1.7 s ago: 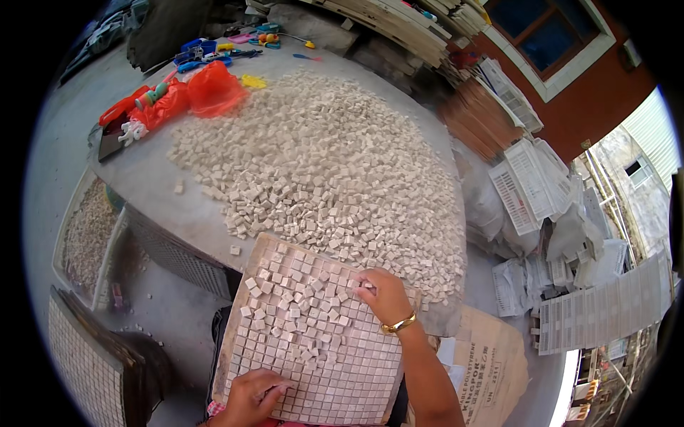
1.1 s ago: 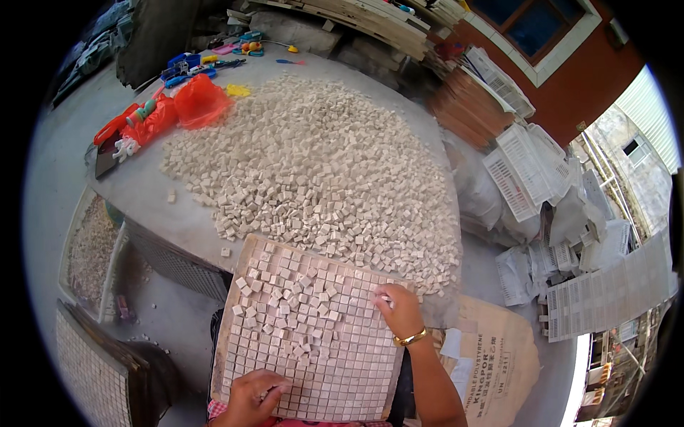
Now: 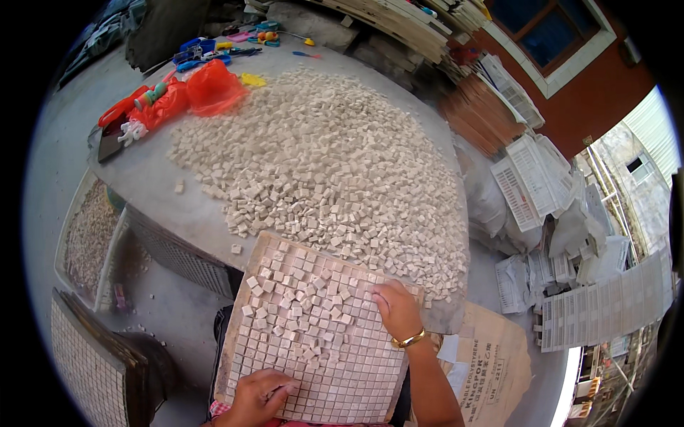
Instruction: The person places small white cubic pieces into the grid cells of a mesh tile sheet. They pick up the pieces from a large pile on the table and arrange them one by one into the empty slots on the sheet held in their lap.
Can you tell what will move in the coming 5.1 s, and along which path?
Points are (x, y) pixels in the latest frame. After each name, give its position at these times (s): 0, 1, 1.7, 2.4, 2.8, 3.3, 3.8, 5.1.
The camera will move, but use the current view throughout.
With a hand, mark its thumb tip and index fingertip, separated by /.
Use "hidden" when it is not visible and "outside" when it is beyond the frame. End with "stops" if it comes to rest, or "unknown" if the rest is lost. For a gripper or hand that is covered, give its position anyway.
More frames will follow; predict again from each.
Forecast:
handful of small white tiles: (377, 297) (402, 298) (397, 315) (322, 402) (314, 398) (322, 401) (311, 393) hidden
left hand: (292, 387)/(296, 383) (285, 385)/(287, 381) (289, 396)/(292, 390) (317, 380)/(331, 384) (319, 381)/(328, 392) (342, 382)/(351, 391) (300, 375)/(316, 373) (338, 325)/(345, 316)
right hand: (377, 297)/(374, 291) (410, 289)/(403, 287) (384, 318)/(381, 318) (327, 407)/(322, 390) (378, 333)/(382, 324) (384, 330)/(384, 320) (340, 402)/(336, 385) (374, 322)/(381, 312)

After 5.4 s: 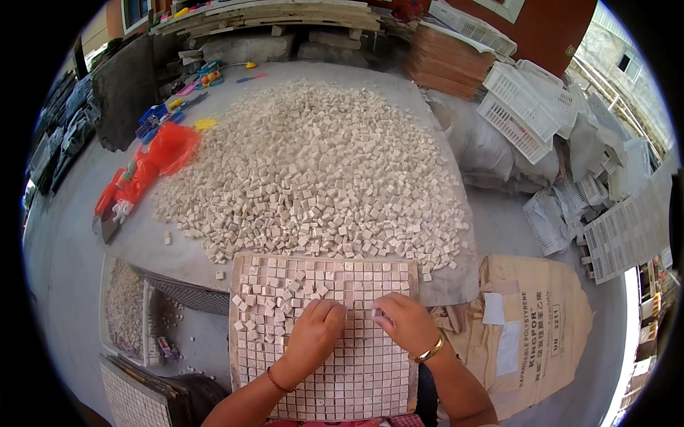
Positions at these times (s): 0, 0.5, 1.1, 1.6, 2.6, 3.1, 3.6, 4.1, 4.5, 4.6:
small white square tiles: (379, 313) (369, 307) (365, 308) (370, 310) (380, 311) (343, 327) (338, 330) (359, 339) (333, 347) (338, 342)
left hand: (341, 320)/(344, 311) (341, 326)/(347, 318) (306, 327)/(306, 323) (327, 340)/(326, 335) (340, 330)/(339, 321) (311, 341)/(311, 335) (317, 341)/(317, 336) (322, 335)/(319, 329) (315, 338)/(309, 329) (321, 340)/(315, 329)
right hand: (377, 319)/(378, 306) (369, 314)/(369, 309) (356, 309)/(356, 302) (326, 313)/(325, 302) (363, 314)/(368, 306) (341, 324)/(343, 321) (339, 334)/(341, 327) (352, 343)/(350, 337) (338, 347)/(336, 343) (344, 340)/(342, 337)

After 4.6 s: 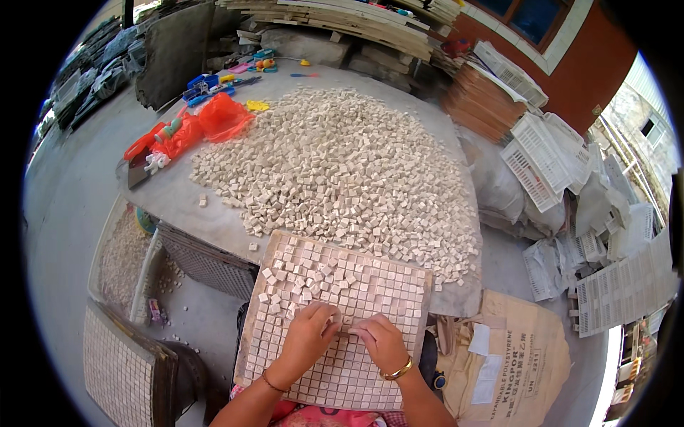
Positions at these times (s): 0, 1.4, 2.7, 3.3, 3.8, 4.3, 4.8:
small white square tiles: hidden (351, 277) (401, 312) (400, 299) (385, 283) (381, 288) (380, 286)
left hand: (338, 325)/(335, 314) (356, 334)/(362, 327) (380, 318)/(390, 304) (319, 286)/(322, 281) (339, 284)/(341, 278) (366, 280)/(365, 277) (336, 267)/(337, 261)
right hand: (358, 330)/(357, 326) (351, 283)/(353, 272) (399, 314)/(400, 308) (388, 300)/(391, 297) (371, 286)/(374, 280) (380, 288)/(380, 283) (374, 286)/(375, 283)

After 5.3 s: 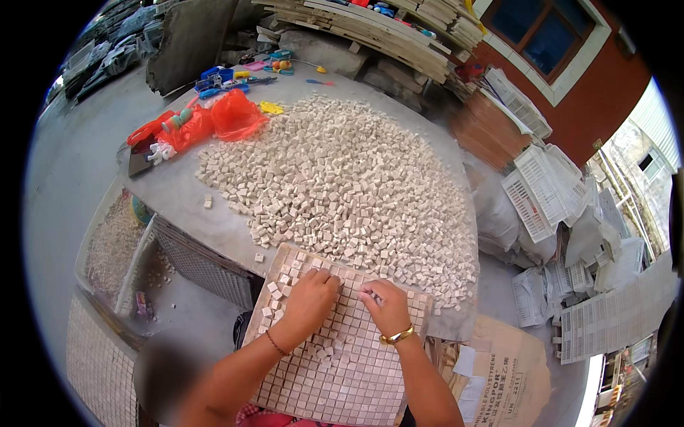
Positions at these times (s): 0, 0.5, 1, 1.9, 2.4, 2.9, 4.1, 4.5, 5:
small white square tiles: (372, 296) (416, 306) (438, 317) (354, 346) (377, 339) (409, 327) (404, 328) hidden hidden
left hand: (334, 295)/(335, 286) (374, 298)/(375, 292) (361, 297)/(367, 293) (145, 239)/(143, 229) (327, 351)/(329, 343) (332, 349)/(336, 343) (272, 352)/(271, 342) (283, 362)/(283, 354) (270, 363)/(269, 352)
right hand: (361, 293)/(365, 290) (403, 302)/(403, 301) (430, 312)/(428, 310) (351, 353)/(352, 339) (366, 339)/(367, 335) (406, 326)/(407, 323) (402, 328)/(404, 326) (400, 323)/(402, 320) (390, 332)/(392, 328)

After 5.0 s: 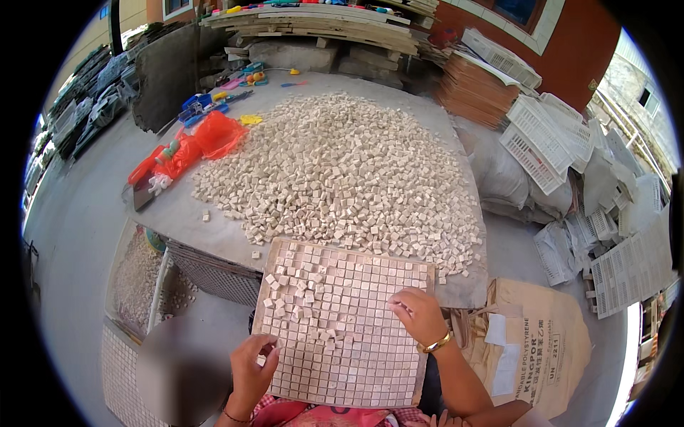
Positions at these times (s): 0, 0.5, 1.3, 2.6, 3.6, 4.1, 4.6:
small white square tiles: hidden (348, 325) (399, 307) (378, 301) (375, 287) (349, 285) (386, 281)
left hand: (278, 352)/(275, 341) (291, 355)/(288, 344) (340, 329)/(342, 319) (343, 325)/(350, 306) (334, 293)/(335, 288) (331, 294)/(329, 286) (349, 317)/(352, 310)
right hand: (394, 307)/(395, 303) (354, 320)/(352, 316) (387, 307)/(389, 302) (369, 301)/(370, 297) (367, 288)/(366, 283) (349, 290)/(347, 282) (380, 283)/(381, 277)

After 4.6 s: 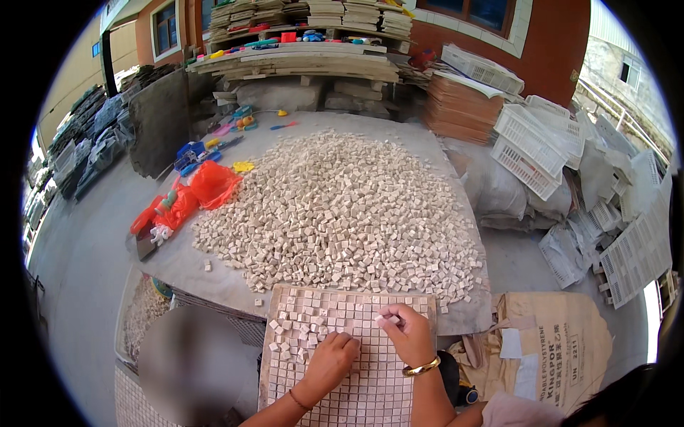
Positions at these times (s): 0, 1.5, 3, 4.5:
small white square tiles: (386, 318) (385, 335) (360, 371) (376, 379)
left hand: (354, 354)/(356, 347) (328, 327)/(329, 325) (337, 375)/(339, 367) (359, 382)/(360, 371)
right hand: (381, 320)/(381, 314) (388, 335)/(382, 328) (354, 375)/(358, 372) (365, 380)/(366, 376)

